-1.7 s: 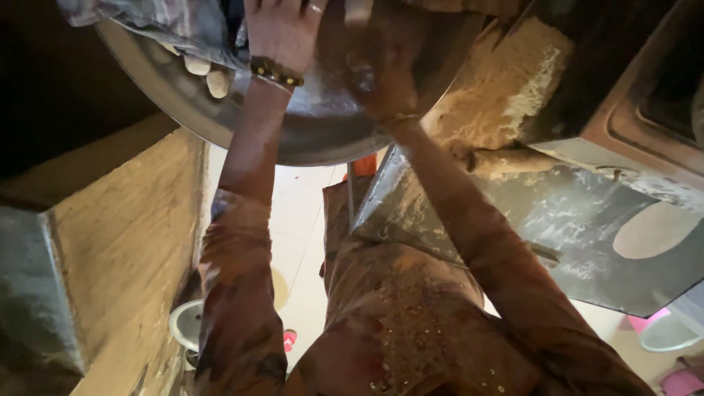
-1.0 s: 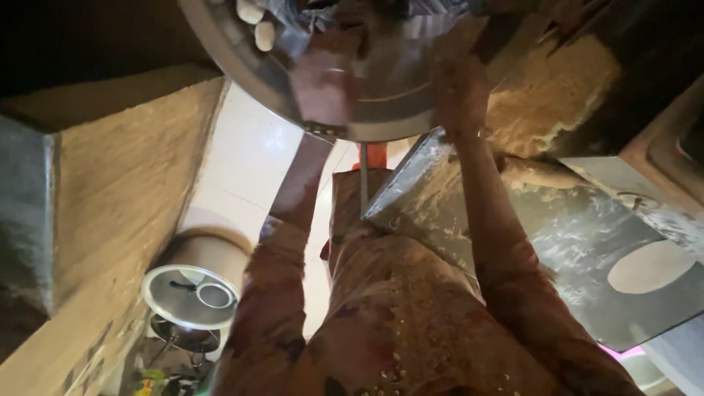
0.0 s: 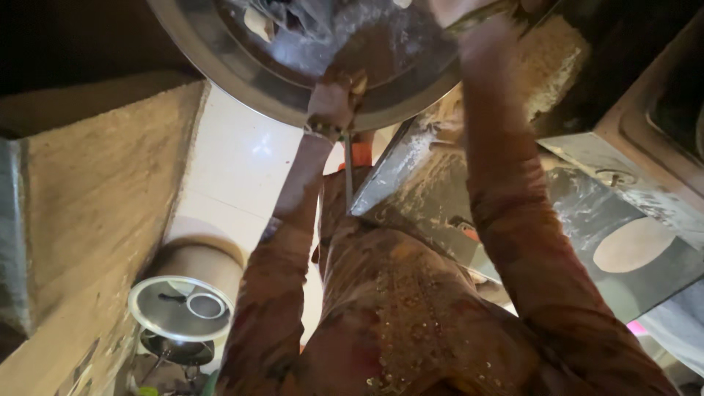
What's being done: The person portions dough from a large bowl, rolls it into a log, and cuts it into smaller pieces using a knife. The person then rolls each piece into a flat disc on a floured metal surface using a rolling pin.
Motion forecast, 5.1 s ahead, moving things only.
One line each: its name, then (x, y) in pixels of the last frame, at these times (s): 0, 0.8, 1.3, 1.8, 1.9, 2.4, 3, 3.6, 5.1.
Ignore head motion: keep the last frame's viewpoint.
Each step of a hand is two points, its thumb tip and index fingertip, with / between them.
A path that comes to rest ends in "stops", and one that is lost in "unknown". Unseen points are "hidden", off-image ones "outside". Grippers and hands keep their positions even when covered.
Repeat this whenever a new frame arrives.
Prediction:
wooden rolling pin: (517, 157) (517, 157) (517, 157) (517, 157) (517, 157) (517, 157) (517, 157) (487, 210) (463, 258)
dough piece (flatbread): (357, 84) (385, 74) (426, 133) (402, 124) (408, 132) (409, 139) (434, 143) (541, 236) hidden
striped cloth: (303, 15) (378, 36) (339, 101) stops
left hand: (361, 98)/(357, 73) (392, 83)/(380, 63) (426, 138)/(418, 104) (399, 125)/(397, 108) (402, 130)/(400, 109) (400, 130)/(400, 114) (428, 157)/(418, 125) (475, 225)/(488, 209) (460, 288)/(460, 278)
right hand: (438, 17)/(440, 2) (412, 64)/(424, 44) (439, 143)/(437, 126) (427, 125)/(440, 98) (416, 142)/(424, 109) (412, 146)/(417, 119) (440, 146)/(447, 129) (532, 231)/(549, 221) unknown

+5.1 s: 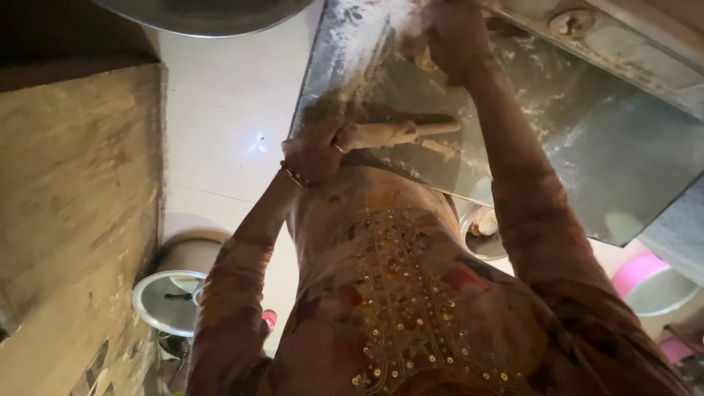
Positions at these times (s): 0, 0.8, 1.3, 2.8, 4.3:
wooden rolling pin: (380, 134) (391, 98) (406, 126) (422, 112) (435, 77)
dough piece (flatbread): hidden outside (420, 61) (446, 62) (446, 62)
left hand: (349, 140)/(349, 130) (361, 124)/(360, 111) (369, 132)/(374, 118) (390, 85)/(376, 32) (390, 67)/(386, 11)

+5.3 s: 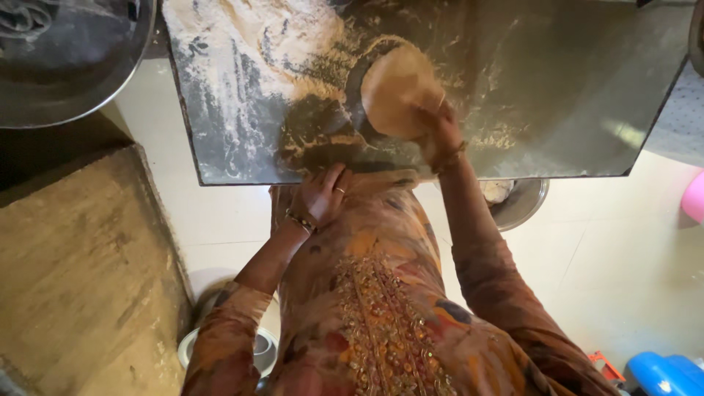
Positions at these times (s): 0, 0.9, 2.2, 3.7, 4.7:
wooden rolling pin: (380, 180) (387, 125) (394, 197) (416, 192) (412, 126)
dough piece (flatbread): (400, 91) (389, 111) (405, 142) (408, 133) (411, 129)
left hand: (343, 191)/(348, 172) (362, 113)/(346, 58) (355, 194)/(363, 178) (382, 194)/(392, 178) (381, 114)/(372, 72)
right hand: (424, 106)/(428, 93) (435, 101)/(471, 71) (433, 154)/(443, 143) (446, 127)/(449, 98) (460, 95)/(486, 69)

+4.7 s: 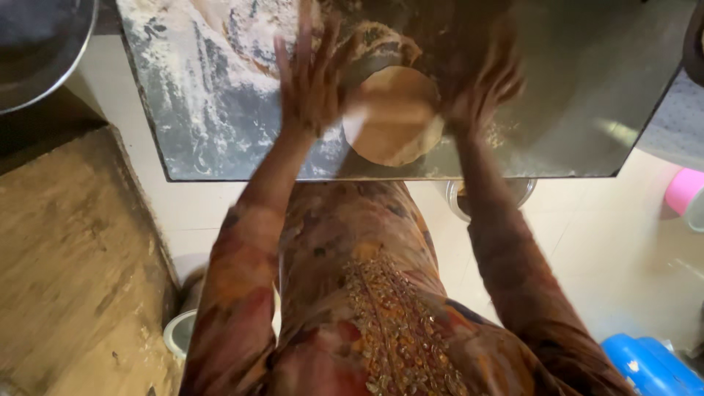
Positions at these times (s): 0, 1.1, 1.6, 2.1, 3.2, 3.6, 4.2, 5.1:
wooden rolling pin: (393, 107) (399, 62) (388, 177) (312, 78) outside outside outside outside
dough piece (flatbread): (393, 116) (393, 116) (395, 110) (368, 61) (365, 99) (388, 89) (368, 107) (610, 59)
left hand: (360, 92)/(352, 46) (368, 41)/outside (349, 179)/(356, 159) (356, 96)/(357, 63) (410, 109)/(403, 63) (421, 108)/(413, 59) (426, 110)/(411, 56) (350, 29)/outside
right hand: (444, 76)/(471, 49) (453, 69)/(484, 38) (433, 111)/(440, 95) (403, 110)/(388, 96) (385, 118)/(388, 72) (402, 114)/(410, 63) (392, 126)/(401, 75) (557, 67)/(589, 50)

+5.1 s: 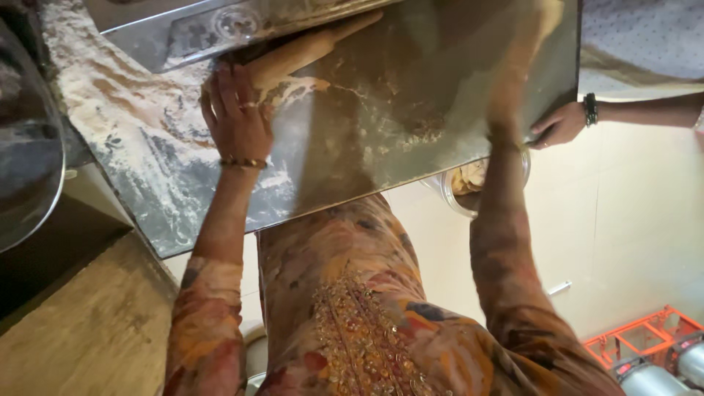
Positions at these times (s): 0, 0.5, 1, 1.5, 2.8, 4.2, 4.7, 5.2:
wooden rolling pin: (292, 57) (306, 106) (272, 225) (277, 184) stops
dough piece (flatbread): (530, 44) (498, 70) stops
left hand: (270, 108)/(241, 73) (292, 143)/(267, 122) (252, 254)/(232, 245) (110, 196)/(76, 202) outside (44, 165)/(25, 162) (33, 145)/(6, 123) (103, 144)/(78, 139)
right hand: (474, 72)/(497, 49) (395, 122)/(441, 107) (367, 81)/(398, 55) (205, 144)/(190, 128) outside outside (37, 87)/(41, 101) (69, 101)/(50, 130)

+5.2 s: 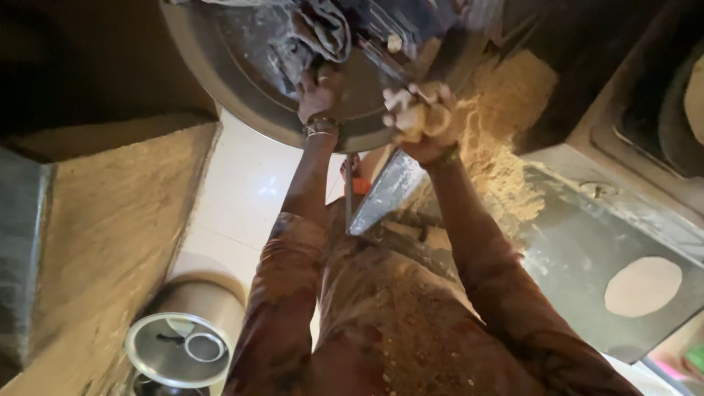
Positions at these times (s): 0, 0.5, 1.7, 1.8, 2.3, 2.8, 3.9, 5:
wooden rolling pin: (432, 236) (432, 236) (437, 241) (439, 238) (466, 250) (466, 250) (478, 259) (460, 245)
bunch of small dough pieces: (418, 116) (568, 287) (637, 285) stops
small dough ball: (324, 73) (444, 187) (457, 188) (453, 186) hidden hidden (475, 195) (473, 234)
left hand: (341, 91)/(328, 71) (457, 198)/(448, 176) (412, 249)/(426, 230) (418, 248)/(427, 227) (455, 195)/(461, 186) (452, 196)/(460, 181) (452, 262)/(463, 244) (447, 239)/(463, 212)
right hand: (446, 84)/(413, 91) (562, 257)/(537, 241) (452, 202)/(464, 187) (453, 200)/(460, 186) (469, 158)/(470, 146) (513, 190)/(525, 171) (480, 191)/(496, 168) (505, 237)/(521, 235)

